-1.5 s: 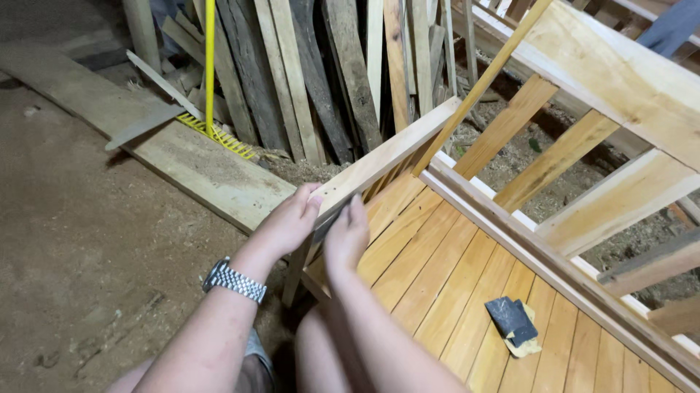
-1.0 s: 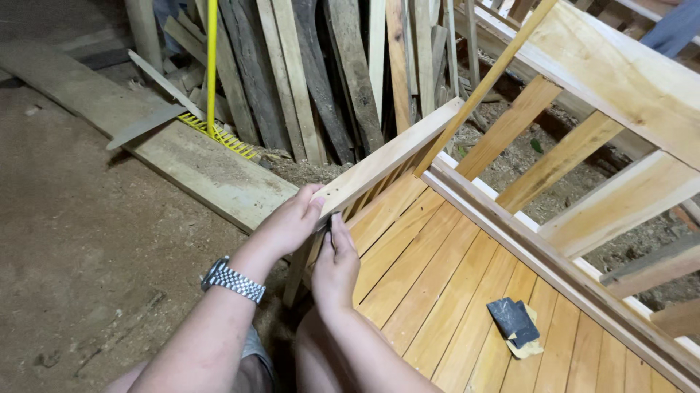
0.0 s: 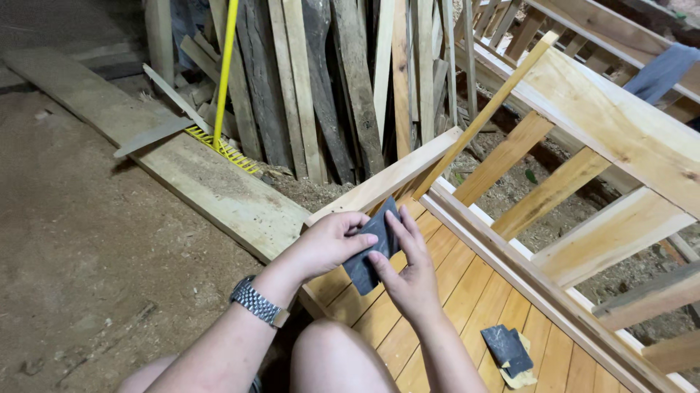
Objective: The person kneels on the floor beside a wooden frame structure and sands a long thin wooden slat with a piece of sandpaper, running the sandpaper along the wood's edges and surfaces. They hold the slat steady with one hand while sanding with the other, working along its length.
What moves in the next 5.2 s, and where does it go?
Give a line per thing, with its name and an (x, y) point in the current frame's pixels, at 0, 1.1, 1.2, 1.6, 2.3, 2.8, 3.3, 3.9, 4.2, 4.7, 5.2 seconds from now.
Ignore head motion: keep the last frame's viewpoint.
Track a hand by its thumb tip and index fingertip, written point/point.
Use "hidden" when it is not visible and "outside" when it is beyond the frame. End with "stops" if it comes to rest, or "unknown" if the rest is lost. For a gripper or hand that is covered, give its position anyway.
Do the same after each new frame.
folded dark gray sandpaper: (371, 247) (376, 253) (374, 258) (367, 223) (348, 230) (363, 219) (356, 219) (351, 225) (354, 231) (355, 229) (367, 223)
left hand: (373, 241)/(375, 240) (366, 240)/(380, 228) (364, 241)/(375, 228) (332, 217)/(325, 200) (329, 217)/(324, 213) stops
right hand: (371, 256)/(389, 215) (370, 247)/(377, 224) (365, 251)/(367, 245) (367, 227)/(365, 227) (351, 236)/(356, 217) (357, 231)/(361, 213) (355, 232)/(360, 209) (351, 234)/(356, 211) (353, 227)/(356, 218) (353, 231)/(355, 215) (363, 225)/(365, 214)

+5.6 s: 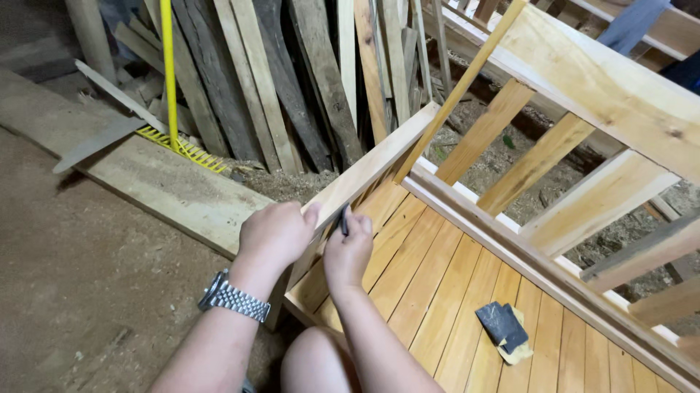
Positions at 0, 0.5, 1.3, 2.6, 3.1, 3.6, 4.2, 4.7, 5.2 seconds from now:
folded dark gray sandpaper: (343, 221) (358, 203) (351, 213) (356, 204) (362, 196) (353, 208) (350, 196) (344, 189) (350, 186)
left hand: (314, 207)/(296, 222) (333, 217)/(301, 218) (337, 214)/(306, 215) (335, 213)/(307, 215) (337, 215)/(308, 221) (337, 214)/(308, 214) (337, 215)/(309, 210) (338, 217)/(313, 215) (339, 217)/(312, 218)
right hand: (348, 215)/(348, 199) (353, 215)/(355, 201) (344, 222)/(349, 204) (356, 214)/(361, 193) (359, 206)/(362, 187) (354, 217)/(357, 187) (361, 222)/(354, 194) (348, 221)/(334, 200) (359, 219)/(338, 196)

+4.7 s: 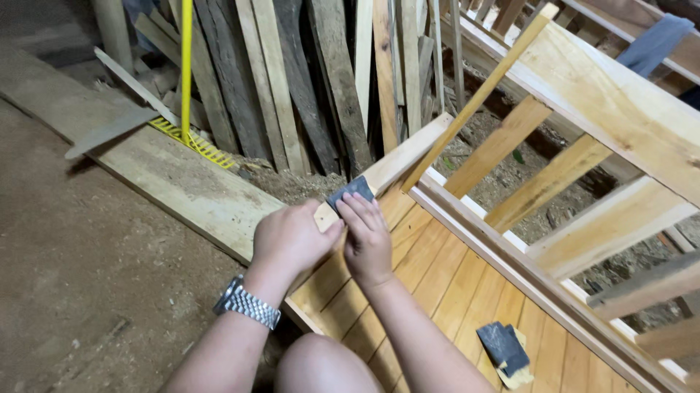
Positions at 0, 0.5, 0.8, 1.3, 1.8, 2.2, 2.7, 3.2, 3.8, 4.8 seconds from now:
folded dark gray sandpaper: (350, 194) (356, 191) (395, 160) (367, 177) (368, 215) (362, 219) (358, 219) (325, 245) (326, 241) (341, 235)
left hand: (342, 223)/(317, 219) (343, 223)/(315, 222) (343, 223)/(317, 220) (322, 202)/(320, 204) (329, 203)/(321, 207) (315, 196)/(320, 198) (314, 199)/(318, 204) stops
right hand: (351, 227)/(339, 205) (363, 226)/(344, 201) (390, 194)/(382, 159) (366, 220)/(355, 182) (369, 232)/(368, 206) (359, 214)/(366, 207) (349, 222)/(350, 216) (330, 233)/(335, 217) (327, 238)/(335, 221) (346, 229)/(345, 230)

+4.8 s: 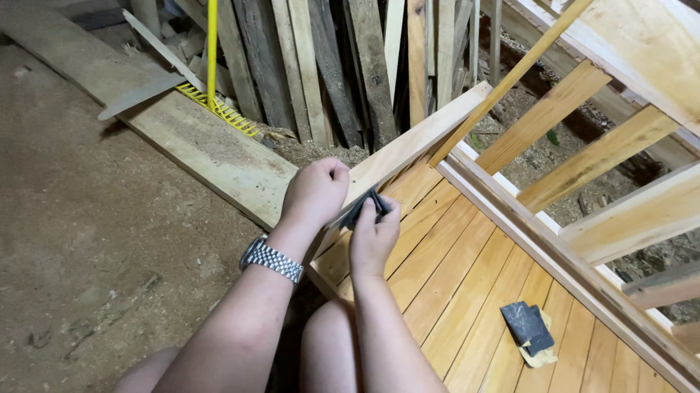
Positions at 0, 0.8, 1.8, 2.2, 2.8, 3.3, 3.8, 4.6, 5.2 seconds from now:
folded dark gray sandpaper: (364, 207) (353, 205) (360, 194) (362, 185) (366, 172) (343, 178) (346, 174) (343, 182) (350, 184)
left hand: (341, 167)/(344, 174) (340, 163)/(347, 168) (372, 153)/(366, 158) (377, 142)/(370, 148) (379, 129)/(370, 135) (363, 132)/(361, 136) stops
right hand: (370, 201)/(369, 202) (381, 185)/(362, 190) (381, 176)/(368, 182) (381, 169)/(368, 175) (382, 156)/(368, 162) (362, 163)/(353, 166) (370, 155)/(359, 159) (364, 167)/(353, 171) (374, 162)/(360, 166)

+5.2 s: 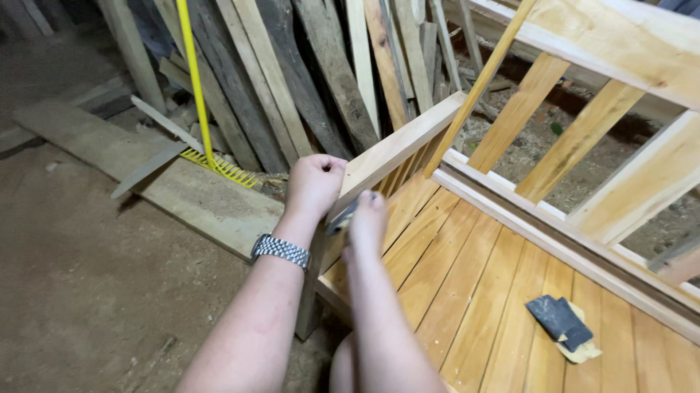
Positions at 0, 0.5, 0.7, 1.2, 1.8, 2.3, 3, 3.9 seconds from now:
folded dark gray sandpaper: (343, 216) (350, 214) (327, 228) (335, 211) (329, 221) (356, 205) (363, 204) (379, 191)
left hand: (342, 161)/(344, 166) (341, 162)/(342, 168) (338, 165)/(337, 170) (329, 173)/(331, 173) (337, 175)/(334, 179) (340, 176)/(339, 179) stops
right hand: (363, 191)/(351, 197) (368, 190)/(356, 196) (341, 211)/(330, 218) (352, 196)/(343, 200) (347, 205)/(339, 210) (383, 175)/(377, 176) (386, 175)/(379, 180) (396, 171)/(389, 172)

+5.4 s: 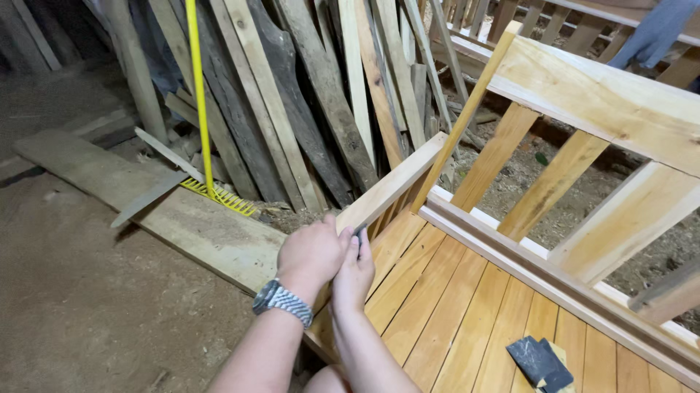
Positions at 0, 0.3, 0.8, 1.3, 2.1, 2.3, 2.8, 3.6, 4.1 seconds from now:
folded dark gray sandpaper: (358, 234) (359, 232) hidden hidden (366, 227) (380, 213) (375, 217) (408, 178) (425, 168)
left hand: (348, 231)/(328, 230) (349, 244)/(327, 228) (347, 245)/(324, 231) (343, 247)/(320, 236) (344, 252)/(322, 241) (345, 250)/(322, 238) (346, 251)/(323, 238) (350, 250)/(328, 237) (353, 252)/(354, 215)
right hand: (354, 237)/(358, 224) (366, 225)/(378, 210) (382, 208)/(386, 198) (387, 201)/(394, 198) (354, 232)/(382, 212) (360, 222)/(390, 204) (348, 242)/(358, 214) (380, 186)/(390, 169) (402, 174)/(410, 161)

